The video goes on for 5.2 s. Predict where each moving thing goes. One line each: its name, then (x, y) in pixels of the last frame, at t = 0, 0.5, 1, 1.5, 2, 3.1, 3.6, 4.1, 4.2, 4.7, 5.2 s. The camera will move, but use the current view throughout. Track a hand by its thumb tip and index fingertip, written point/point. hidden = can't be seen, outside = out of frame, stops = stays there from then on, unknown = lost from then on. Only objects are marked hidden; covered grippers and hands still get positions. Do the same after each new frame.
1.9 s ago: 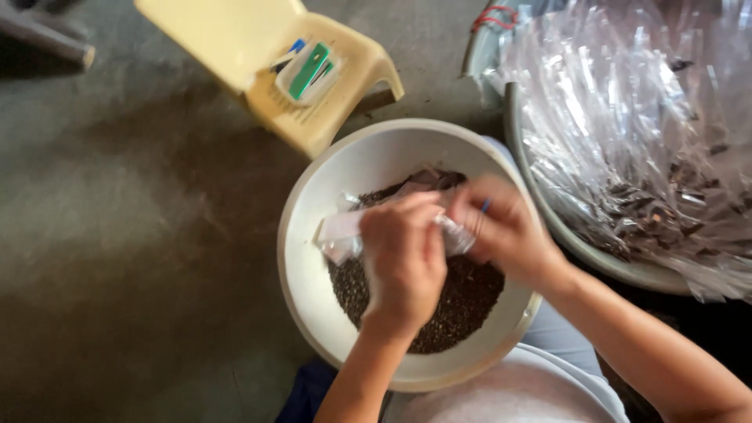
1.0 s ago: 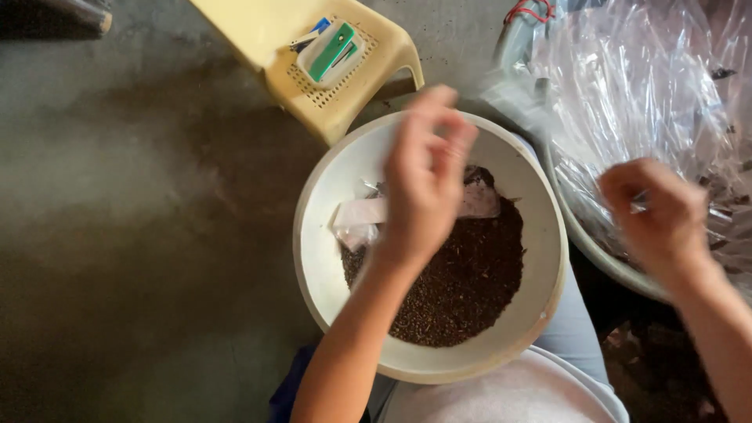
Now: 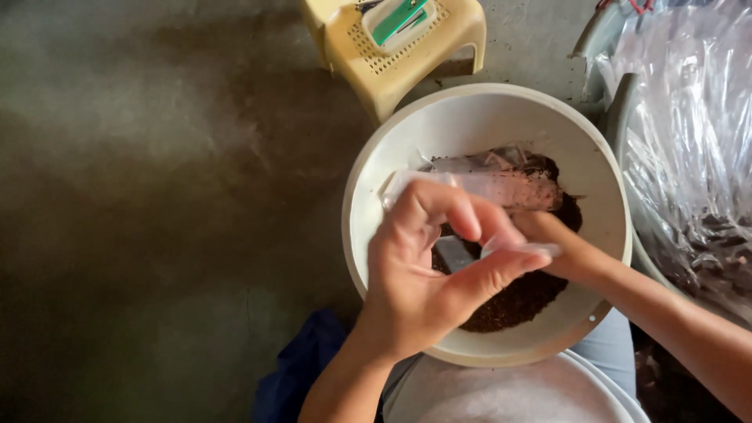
small blue spoon: (650, 206) (692, 172) hidden hidden hidden hidden (729, 217) (723, 199) (721, 195) (712, 168) outside
narrow clear plastic bag: (470, 251) (526, 243) (531, 226) (602, 190) (573, 214) (543, 155) hidden hidden hidden hidden hidden
narrow clear plastic bag: hidden hidden hidden hidden hidden hidden (468, 183) (499, 288) (478, 283) (541, 253) (598, 202)
left hand: (534, 264)/(468, 238) (588, 247)/(570, 214) (641, 218)/(634, 207) (568, 215)/(575, 220) (539, 218)/(557, 205) (484, 75)/(486, 77) (556, 191)/(562, 189) (562, 317)/(500, 285) (533, 288)/(471, 255) (597, 229)/(576, 197) (568, 230)/(570, 247)
right hand: (508, 247)/(512, 253) (728, 148)/(725, 149) (558, 222)/(543, 221) (678, 155)/(666, 175) (648, 215)/(594, 180) (608, 239)/(601, 234) outside/(732, 196) (494, 237)/(511, 233) (504, 233)/(526, 245) (679, 144)/(658, 176) (726, 140)/(725, 144)

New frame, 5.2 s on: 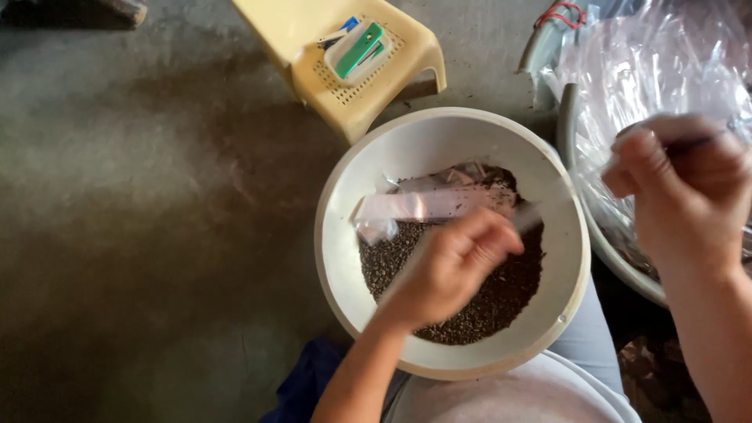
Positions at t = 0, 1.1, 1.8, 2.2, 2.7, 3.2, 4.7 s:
small blue spoon: (681, 146) (552, 214) (728, 181) (633, 196) (501, 217) hidden (562, 216)
narrow clear plastic bag: (535, 209) (503, 227) hidden hidden hidden hidden hidden
narrow clear plastic bag: hidden hidden (428, 200) (393, 249) (433, 287) (491, 216) (505, 226)
left hand: (508, 239)/(516, 253) (496, 226)/(494, 214) (493, 221)/(497, 219) (499, 216)/(508, 196) (472, 295)/(439, 282) (527, 225)/(495, 192) (506, 236)/(500, 213)
right hand: (633, 142)/(635, 145) (513, 215)/(503, 219) (709, 176)/(719, 162) (487, 235)/(477, 227) (496, 203)/(489, 230) (493, 246)/(494, 254) (530, 226)/(514, 236)

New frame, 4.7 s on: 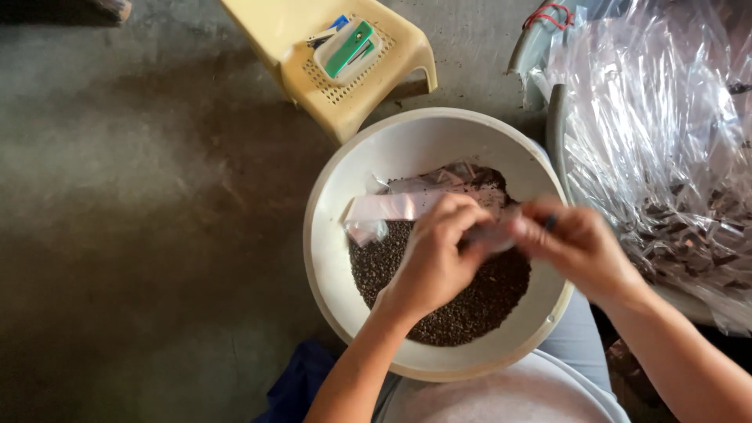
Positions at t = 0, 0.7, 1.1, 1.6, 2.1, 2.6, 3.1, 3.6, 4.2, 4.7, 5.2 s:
small blue spoon: (549, 222) hidden hidden (492, 222) (564, 217) (523, 302) (521, 270) (519, 241) hidden hidden (523, 224)
narrow clear plastic bag: hidden (417, 207) (418, 232) (419, 294) (474, 236) (471, 244) (468, 229) (460, 201) hidden hidden hidden
narrow clear plastic bag: hidden hidden hidden hidden hidden hidden hidden hidden (415, 206) (448, 301) (444, 288)
left hand: (494, 242)/(489, 220) (487, 222)/(492, 216) (508, 221)/(515, 201) (468, 297)/(433, 292) (525, 246)/(493, 204) (464, 199)/(468, 177) (475, 211)/(474, 200) (451, 188)/(454, 191) (488, 208)/(487, 227) (489, 322)/(446, 305) (504, 292)/(476, 270)
right hand: (518, 233)/(502, 242) (693, 175)/(706, 163) (485, 230)/(473, 219) (484, 205)/(481, 239) (525, 246)/(516, 214) (525, 280)/(480, 293) (463, 252)/(464, 248) (475, 239)/(473, 239) (739, 164)/(714, 169) (433, 225)/(430, 231) (520, 200)/(515, 225)

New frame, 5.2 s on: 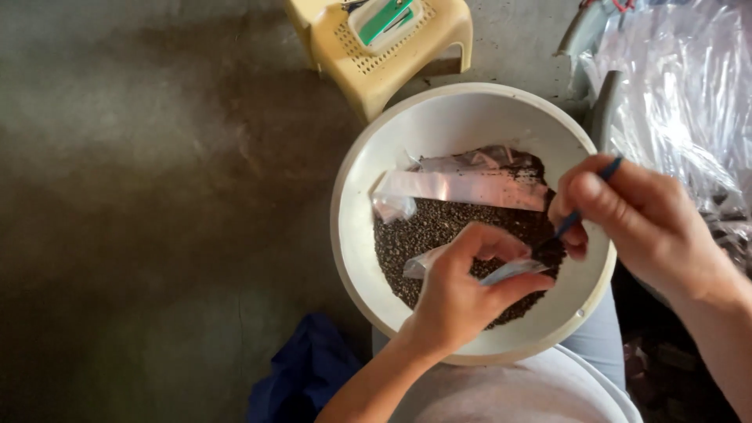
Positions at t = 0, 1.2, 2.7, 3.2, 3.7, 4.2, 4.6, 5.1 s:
small blue spoon: (576, 211) hidden (637, 205) (650, 185) (672, 151) (596, 162) (556, 167) (589, 227)
narrow clear plastic bag: (482, 270) (555, 197) hidden hidden hidden hidden hidden hidden
narrow clear plastic bag: hidden hidden (446, 186) (452, 261) (508, 238) (536, 176) (547, 175) (531, 232)
left hand: (547, 280)/(518, 255) (512, 211)/(539, 211) (538, 181)/(535, 181) (519, 288)/(443, 253) (568, 244)/(539, 193) (479, 146)/(494, 158) (523, 207)/(548, 214) (528, 209)/(527, 203)
right hand: (578, 186)/(564, 212) (569, 175)/(546, 159) (661, 169)/(638, 180) (476, 254)/(471, 249) (751, 107)/(701, 121) (632, 190)/(608, 183) (542, 176)/(534, 180) (555, 240)/(549, 256)

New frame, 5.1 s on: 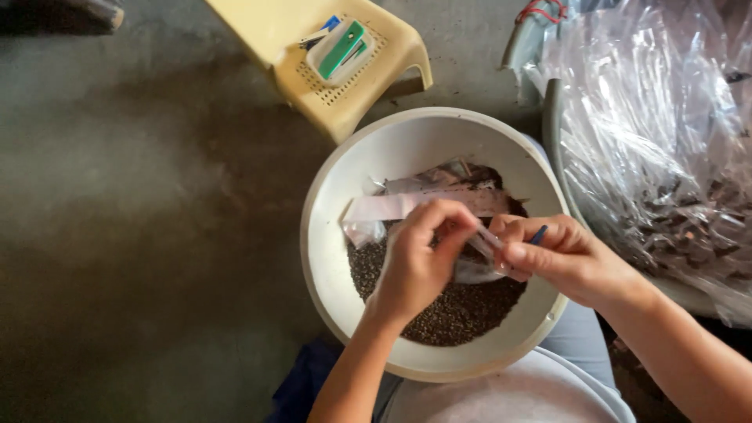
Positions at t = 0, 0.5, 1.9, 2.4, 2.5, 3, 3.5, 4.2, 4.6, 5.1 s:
small blue spoon: (537, 236) (609, 216) (521, 231) hidden hidden hidden (530, 206) (579, 248) hidden hidden
narrow clear plastic bag: (485, 247) (495, 144) hidden hidden hidden hidden hidden hidden hidden hidden
narrow clear plastic bag: hidden hidden (452, 264) (506, 233) (519, 211) (499, 209) (492, 217) (460, 171) hidden hidden
left hand: (480, 225)/(477, 220) (429, 129)/(426, 118) (511, 272)/(485, 247) (533, 249)/(507, 175) (511, 245)/(507, 244) (463, 228)/(490, 208) (486, 234)/(486, 225) (378, 118)/(387, 132) (409, 135)/(398, 118) (383, 135)/(377, 123)
right hand: (508, 252)/(506, 268) (583, 194)/(576, 204) (516, 235)/(503, 237) (496, 251)/(477, 224) (592, 195)/(545, 188) (512, 202)/(502, 197) (488, 211)/(487, 195) (548, 235)/(543, 233) (661, 190)/(723, 138) (566, 118)/(591, 88)

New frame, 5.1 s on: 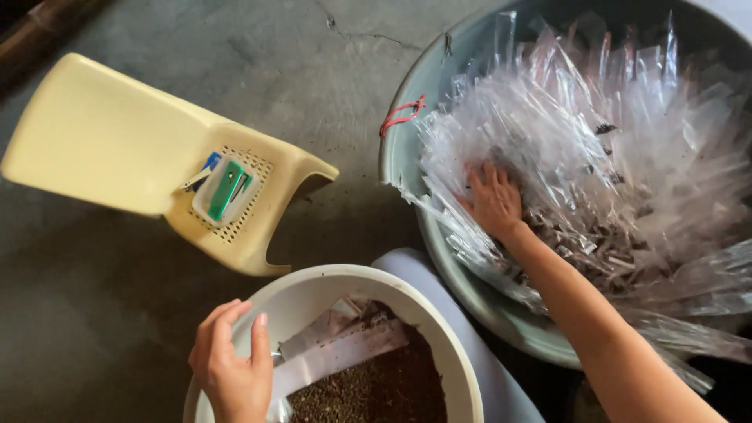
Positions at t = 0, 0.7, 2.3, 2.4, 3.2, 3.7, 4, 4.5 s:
small blue spoon: hidden hidden (540, 303) (506, 306) (430, 374) outside (384, 395) (402, 356)
narrow clear plastic bag: hidden hidden (315, 363) (313, 367) outside outside outside outside
large gray basin of plastic bags: (582, 176) hidden (470, 339) stops
left hand: (257, 316)/(246, 308) (273, 324)/(258, 308) (376, 357)/(391, 366) (374, 352)/(390, 361) outside outside outside outside

